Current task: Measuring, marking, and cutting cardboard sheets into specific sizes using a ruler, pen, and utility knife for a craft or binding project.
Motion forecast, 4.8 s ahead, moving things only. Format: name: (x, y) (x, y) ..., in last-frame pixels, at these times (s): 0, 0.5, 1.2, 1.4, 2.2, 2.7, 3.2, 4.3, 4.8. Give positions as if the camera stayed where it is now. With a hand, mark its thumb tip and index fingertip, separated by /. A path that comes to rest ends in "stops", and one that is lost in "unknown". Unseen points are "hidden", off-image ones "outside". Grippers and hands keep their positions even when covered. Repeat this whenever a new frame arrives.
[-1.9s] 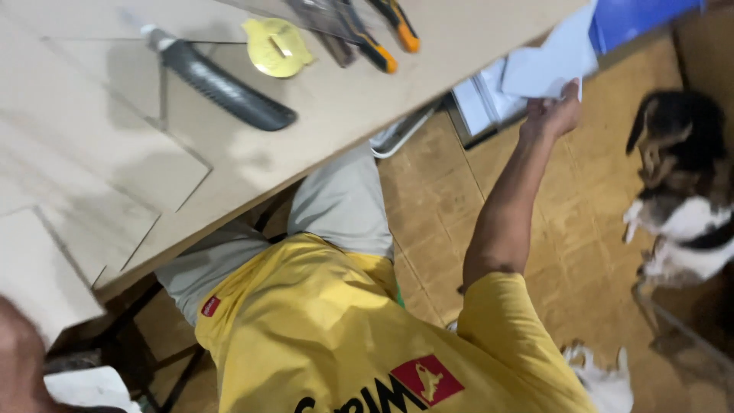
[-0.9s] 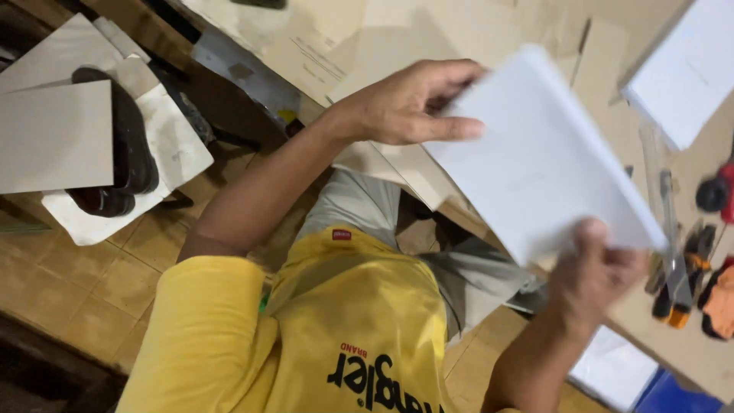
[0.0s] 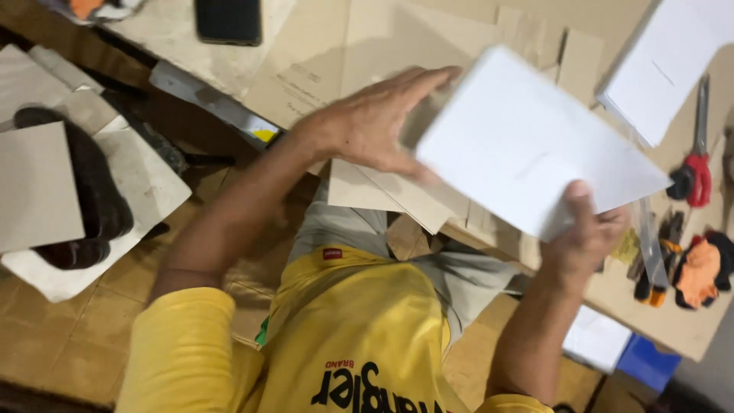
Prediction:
white paper stack: (537, 143) (554, 187) (479, 129) stops
small rectangular cardboard sheet: (413, 193) (372, 163) (464, 168) (548, 209) (532, 186) (535, 179) (531, 181) (520, 182) (519, 174)
left hand: (420, 180)/(454, 77) (339, 217)/(381, 117) (428, 223)/(490, 123) (472, 243)/(545, 154) (457, 195)/(464, 169) (462, 191)/(464, 170) (462, 185)/(467, 166) (466, 187)/(470, 165) (466, 183)/(471, 161)
right hand: (574, 187)/(590, 169) (586, 209)/(588, 195) (601, 227)/(592, 200) (605, 240)/(619, 220) (589, 208)/(608, 195) (587, 206)/(611, 196) (587, 204)/(609, 194) (585, 197)/(606, 193) (593, 166)/(587, 152)

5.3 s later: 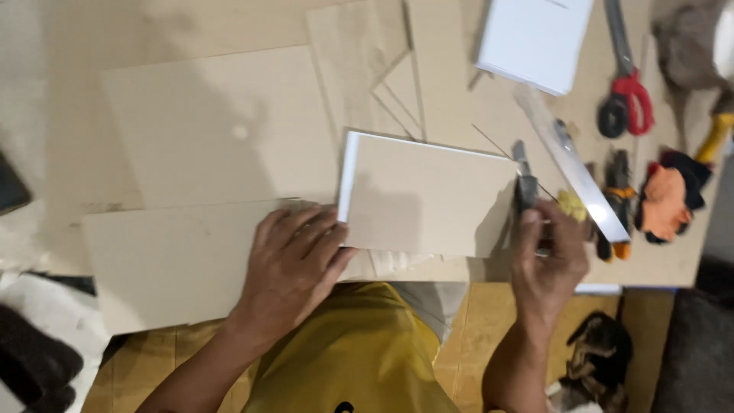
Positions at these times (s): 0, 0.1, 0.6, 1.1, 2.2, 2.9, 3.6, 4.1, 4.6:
left hand: (353, 247)/(344, 232) (354, 250)/(344, 232) (340, 250)/(343, 238) (336, 251)/(342, 238) (344, 241)/(346, 224) (348, 237)/(355, 215) (358, 260)/(351, 217) (347, 265)/(347, 229) (344, 256)/(342, 233)
right hand: (533, 213)/(534, 202) (516, 228)/(521, 214) (492, 229)/(510, 204) (491, 231)/(513, 205) (488, 232)/(509, 204) (485, 229)/(506, 206) stops

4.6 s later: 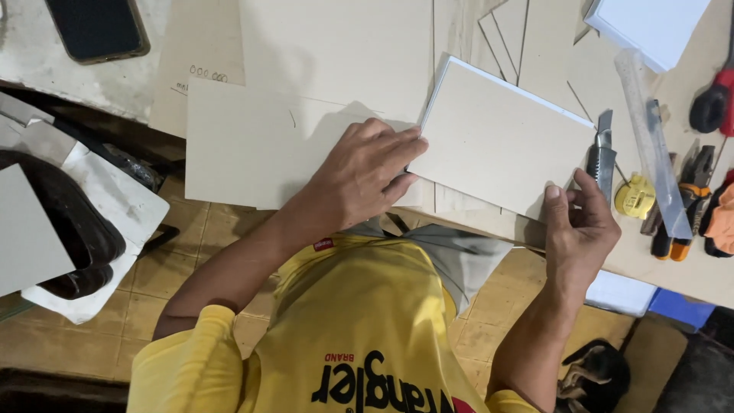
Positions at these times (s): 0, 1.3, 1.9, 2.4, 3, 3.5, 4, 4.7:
white paper stack: (516, 92) (516, 92) (516, 92) (516, 92) (516, 92) (516, 92) (516, 92) (502, 138)
small rectangular cardboard sheet: (502, 140) (496, 146) (503, 144) (508, 144) (518, 152) (367, 159) (256, 124) (256, 124)
small rectangular cardboard sheet: (275, 147) (275, 147) (275, 147) (275, 147) (275, 147) (222, 134) hidden hidden
left hand: (414, 176)/(423, 149) (427, 189)/(428, 149) (432, 172)/(431, 150) (441, 134)/(437, 119) (433, 141)/(432, 116) (163, 179)/(178, 163) (168, 153)/(106, 129) (432, 204)/(426, 158)
right hand: (554, 188)/(576, 172) (557, 190)/(580, 169) (552, 188)/(578, 172) (551, 184)/(579, 169) (580, 198)/(607, 180) (462, 201)/(479, 177) (590, 193)/(594, 173) (566, 166)/(561, 153)

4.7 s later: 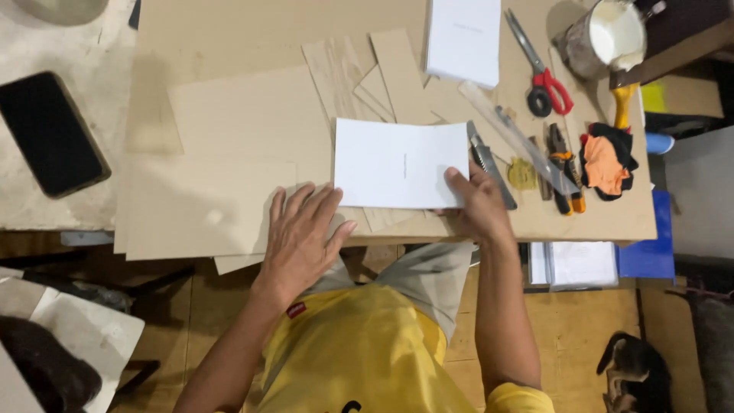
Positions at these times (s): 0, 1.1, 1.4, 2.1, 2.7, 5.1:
white paper stack: (401, 164) (537, 203) (543, 218) (597, 172) (384, 63) hidden
white paper stack: (464, 38) (471, 26) (465, 28) (478, 13) (378, 137) hidden
left hand: (355, 222)/(341, 191) (464, 45)/outside (460, 47)/(423, 3) outside (316, 65)/(334, 41) (167, 70)/(133, 32)
right hand: (447, 166)/(444, 160) (576, 235)/(573, 211) (584, 247)/(578, 224) (629, 211)/(628, 170) (444, 71)/(439, 65) (419, 56)/(418, 47)

